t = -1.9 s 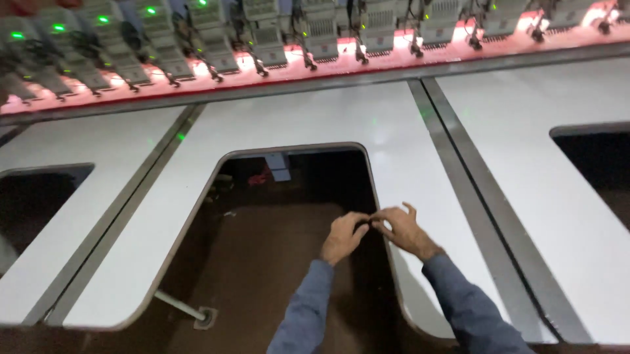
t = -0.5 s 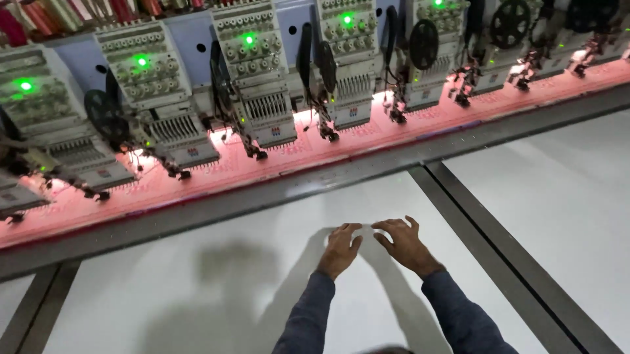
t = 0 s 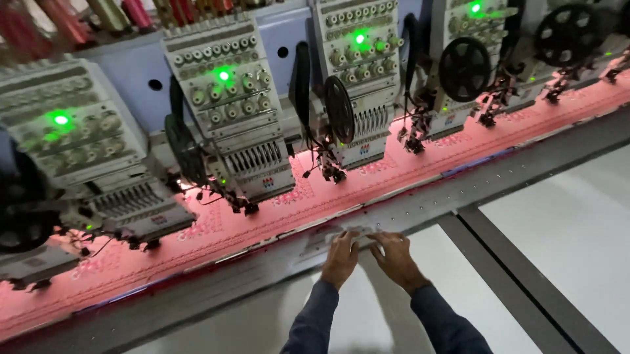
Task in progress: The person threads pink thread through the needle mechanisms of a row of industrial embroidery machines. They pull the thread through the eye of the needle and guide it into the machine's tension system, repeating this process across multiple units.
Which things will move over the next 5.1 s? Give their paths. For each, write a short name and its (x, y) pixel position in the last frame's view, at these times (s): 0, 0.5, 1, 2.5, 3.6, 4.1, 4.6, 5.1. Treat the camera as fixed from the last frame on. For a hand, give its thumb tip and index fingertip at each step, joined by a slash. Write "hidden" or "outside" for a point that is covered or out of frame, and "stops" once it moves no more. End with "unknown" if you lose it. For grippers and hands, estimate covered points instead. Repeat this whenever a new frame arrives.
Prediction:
left hand: (356, 240)/(360, 230) (348, 196)/(348, 191) (342, 192)/(340, 182) stops
right hand: (368, 241)/(364, 235) (351, 194)/(350, 190) (346, 189)/(343, 181) (346, 194)/(343, 180) (344, 196)/(345, 182) (342, 197)/(344, 183) (344, 196)/(345, 182) (348, 195)/(346, 177)

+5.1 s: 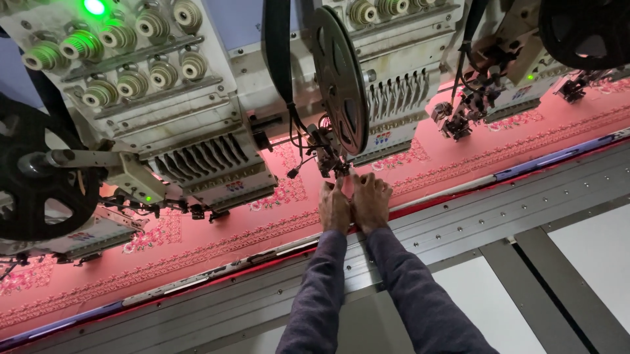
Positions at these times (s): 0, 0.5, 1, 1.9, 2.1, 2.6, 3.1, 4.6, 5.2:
left hand: (349, 195)/(342, 178) (343, 192)/(343, 180) (346, 196)/(340, 178) (353, 201)/(357, 172) (354, 199)/(358, 173) (357, 196)/(356, 175) (355, 195)/(349, 187) (219, 229)/(220, 220) (231, 230)/(222, 210)
right hand: (352, 196)/(352, 171) (349, 198)/(353, 173) (349, 196)/(357, 172) (360, 177)/(363, 172) (361, 177)/(364, 172) (360, 173)/(367, 173) (364, 186)/(361, 183) (217, 231)/(224, 223) (225, 233)/(226, 216)

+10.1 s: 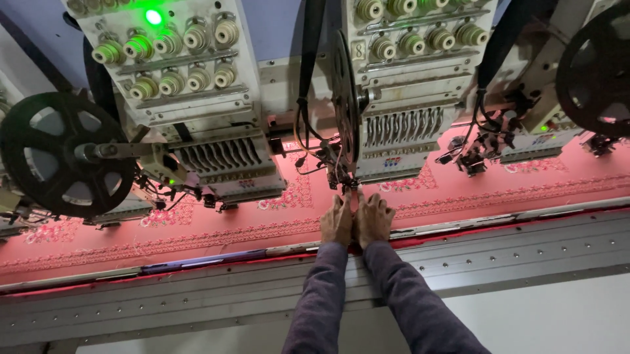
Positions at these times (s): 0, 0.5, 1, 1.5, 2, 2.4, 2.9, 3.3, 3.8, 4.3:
left hand: (351, 218)/(349, 194) (344, 211)/(346, 204) (285, 221)/(282, 204) (314, 215)/(310, 195) (308, 221)/(308, 199) (307, 217)/(309, 197) (307, 215)/(309, 197) stops
right hand: (363, 210)/(359, 192) (357, 208)/(358, 206) (329, 222)/(323, 212) (322, 220)/(316, 197) (315, 220)/(315, 200) stops

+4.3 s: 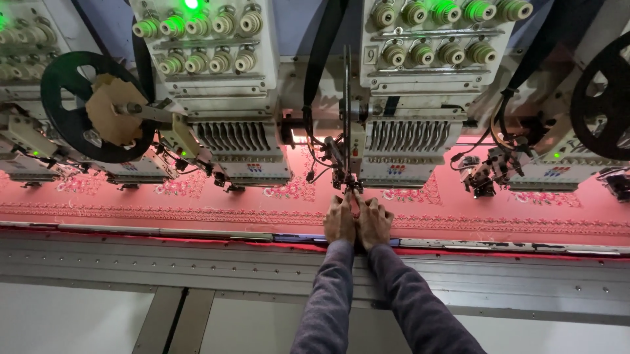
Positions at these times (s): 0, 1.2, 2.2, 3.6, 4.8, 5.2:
left hand: (349, 208)/(351, 194) (348, 210)/(354, 193) (347, 204)/(345, 200) (231, 203)/(229, 187) (230, 203)/(232, 191) (229, 204)/(233, 191)
right hand: (349, 216)/(357, 193) (355, 217)/(359, 193) (361, 207)/(360, 208) (222, 202)/(232, 191) (227, 212)/(230, 188) (227, 215)/(230, 188)

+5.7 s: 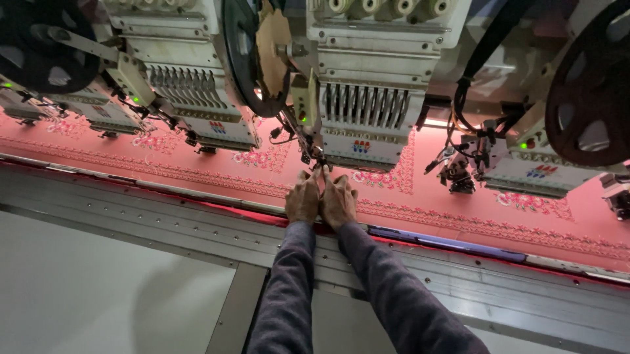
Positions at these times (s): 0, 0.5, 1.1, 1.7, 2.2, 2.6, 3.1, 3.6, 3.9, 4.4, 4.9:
thin pink thread: (322, 170) (324, 171) (325, 171) (324, 173) (322, 174) (324, 176) (342, 192) (339, 188) (340, 187) (355, 189) (402, 246)
left hand: (315, 185)/(321, 169) (315, 186)/(321, 170) (320, 187)/(321, 169) (319, 185)/(319, 170) (320, 185)/(319, 170) (323, 186)/(329, 181) (331, 192)/(332, 192) (322, 186)/(325, 188) (325, 189)/(327, 185) (337, 198)/(335, 197) (402, 248)/(404, 245)
right hand: (322, 198)/(325, 168) (323, 198)/(328, 166) (323, 190)/(331, 172) (326, 193)/(342, 170) (340, 190)/(343, 173) (358, 200)/(353, 189) (363, 194)/(362, 191) (358, 200)/(357, 195) (358, 197)/(358, 200) (376, 205)/(376, 200) (423, 267)/(419, 270)

